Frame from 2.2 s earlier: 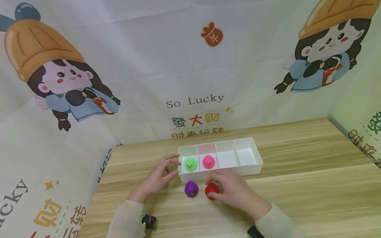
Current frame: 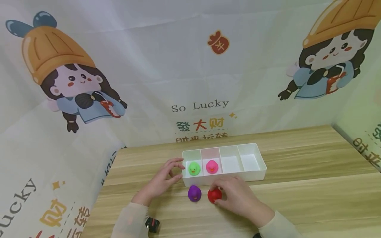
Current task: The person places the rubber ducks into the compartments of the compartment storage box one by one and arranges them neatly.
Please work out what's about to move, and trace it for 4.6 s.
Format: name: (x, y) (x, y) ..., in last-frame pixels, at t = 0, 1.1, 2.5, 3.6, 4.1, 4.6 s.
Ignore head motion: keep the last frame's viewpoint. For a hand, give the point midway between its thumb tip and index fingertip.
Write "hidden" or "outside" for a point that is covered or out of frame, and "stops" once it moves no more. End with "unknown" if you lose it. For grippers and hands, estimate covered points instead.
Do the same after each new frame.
red rubber duck: (215, 195) (215, 190) (219, 180) (226, 170) (228, 167) (231, 164)
right hand: (207, 191) (207, 186) (211, 177) (218, 167) (220, 164) (222, 161)

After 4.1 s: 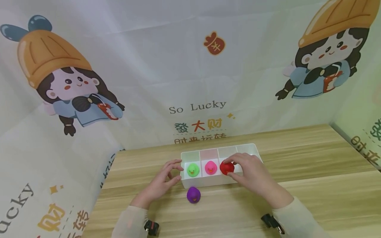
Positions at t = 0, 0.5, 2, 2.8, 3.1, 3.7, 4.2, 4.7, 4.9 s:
right hand: (219, 165) (221, 162) (220, 161) (220, 162) (221, 162) (220, 162) (217, 157) (214, 156) (212, 160)

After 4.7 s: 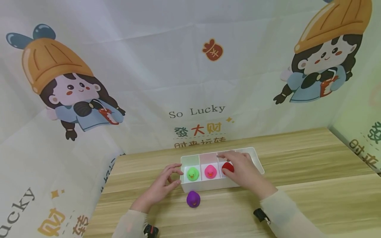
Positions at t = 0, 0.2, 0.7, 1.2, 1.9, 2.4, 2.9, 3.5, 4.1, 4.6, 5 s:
right hand: (213, 160) (212, 163) (210, 172) (204, 177) (197, 185) (191, 190) (189, 194) stops

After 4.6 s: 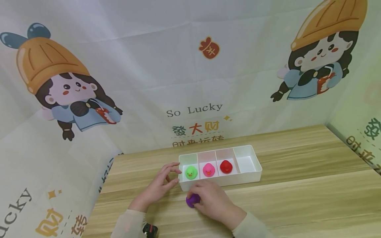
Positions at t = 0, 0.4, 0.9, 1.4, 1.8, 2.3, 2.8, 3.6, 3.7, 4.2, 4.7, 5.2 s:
purple rubber duck: (193, 200) (194, 199) (199, 196) (202, 191) (203, 188) (206, 182) (212, 177) (222, 170) (225, 169) (233, 165) (241, 162) (246, 160)
right hand: (187, 195) (188, 195) (192, 193) (196, 188) (197, 186) (200, 180) (206, 175) (215, 169) (217, 168) (224, 164) (232, 161) (237, 160)

